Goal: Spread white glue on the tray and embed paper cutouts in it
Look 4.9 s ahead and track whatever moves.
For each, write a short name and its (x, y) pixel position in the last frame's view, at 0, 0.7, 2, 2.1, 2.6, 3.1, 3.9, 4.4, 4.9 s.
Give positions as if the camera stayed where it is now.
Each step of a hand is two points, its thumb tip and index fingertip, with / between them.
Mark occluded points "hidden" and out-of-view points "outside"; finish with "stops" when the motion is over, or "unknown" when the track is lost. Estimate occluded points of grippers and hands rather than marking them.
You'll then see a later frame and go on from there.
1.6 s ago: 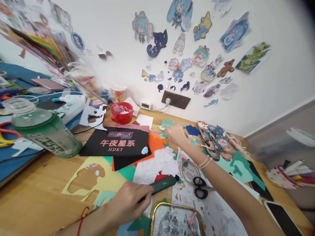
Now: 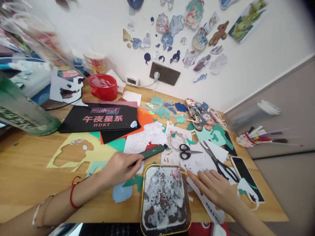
gold-rimmed metal tray: (165, 199) (165, 199) (165, 199) (165, 199) (165, 199) (170, 220) (27, 185) (31, 175) (14, 181)
dark green utility knife: (149, 153) (147, 151) (148, 149) (148, 149) (147, 159) (150, 164) stops
yellow tweezers: (186, 174) (180, 112) (155, 89) (157, 90) (201, 166) (202, 186) (94, 149) (87, 164) (43, 176)
small pink paper cutout: (177, 174) (169, 113) hidden hidden hidden hidden hidden hidden hidden
left hand: (140, 160)/(144, 160) (138, 159)/(144, 160) (137, 156)/(143, 158) (137, 157)/(143, 159) (137, 169)/(131, 180) (143, 179)/(144, 190) (22, 154)/(30, 154) (11, 157)/(15, 160) unknown
right hand: (201, 179)/(188, 171) (185, 114)/(183, 114) (156, 97)/(157, 92) (157, 99)/(159, 95) (200, 171)/(200, 183) (203, 194)/(188, 184) (94, 155)/(90, 163) (86, 171)/(90, 174) (52, 184)/(65, 175)

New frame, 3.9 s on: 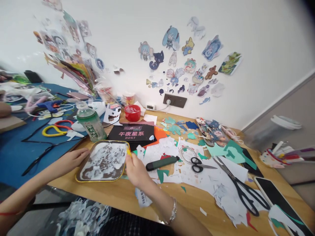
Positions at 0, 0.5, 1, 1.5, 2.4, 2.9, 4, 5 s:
gold-rimmed metal tray: (103, 161) (96, 164) (94, 162) (93, 159) stops
yellow tweezers: (128, 151) (123, 161) (102, 164) (96, 161) (96, 161) (96, 161) hidden hidden
small black-handled scissors: (200, 165) (200, 165) (200, 165) (200, 165) (200, 165) (200, 165) (206, 176) (193, 143)
white printed paper strip: (143, 196) (143, 196) (143, 196) (143, 196) (121, 190) (121, 182) (218, 136) (205, 94)
left hand: (91, 152)/(91, 154) (84, 154)/(83, 158) unknown
right hand: (129, 154)/(125, 161) (123, 165)/(123, 170) (105, 170)/(110, 168) (116, 155)/(116, 154) (132, 159)/(134, 154) (170, 156)/(171, 154) (210, 180)/(210, 176) unknown

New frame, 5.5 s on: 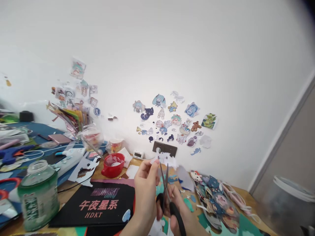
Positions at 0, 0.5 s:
small black-handled scissors: (167, 197) (177, 196)
white printed paper strip: (172, 165) (190, 182)
left hand: (157, 160)/(155, 169) (165, 167)/(160, 179)
right hand: (173, 221)/(168, 201) (181, 226)/(171, 205)

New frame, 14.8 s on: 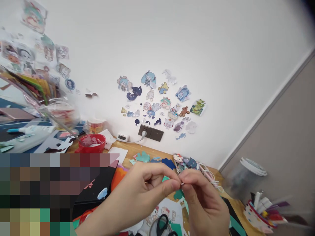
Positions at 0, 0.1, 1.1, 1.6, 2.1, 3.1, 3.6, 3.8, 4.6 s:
tiny purple paper cutout: (181, 184) (182, 187) (190, 202) (190, 220) (192, 218) hidden hidden hidden hidden
left hand: (182, 184)/(179, 191) (183, 187)/(179, 191) (183, 196)/(190, 202) (176, 218)/(183, 220) (183, 203)/(180, 221) unknown
right hand: (185, 183)/(183, 185) (186, 185)/(186, 188) (196, 208)/(195, 206) unknown

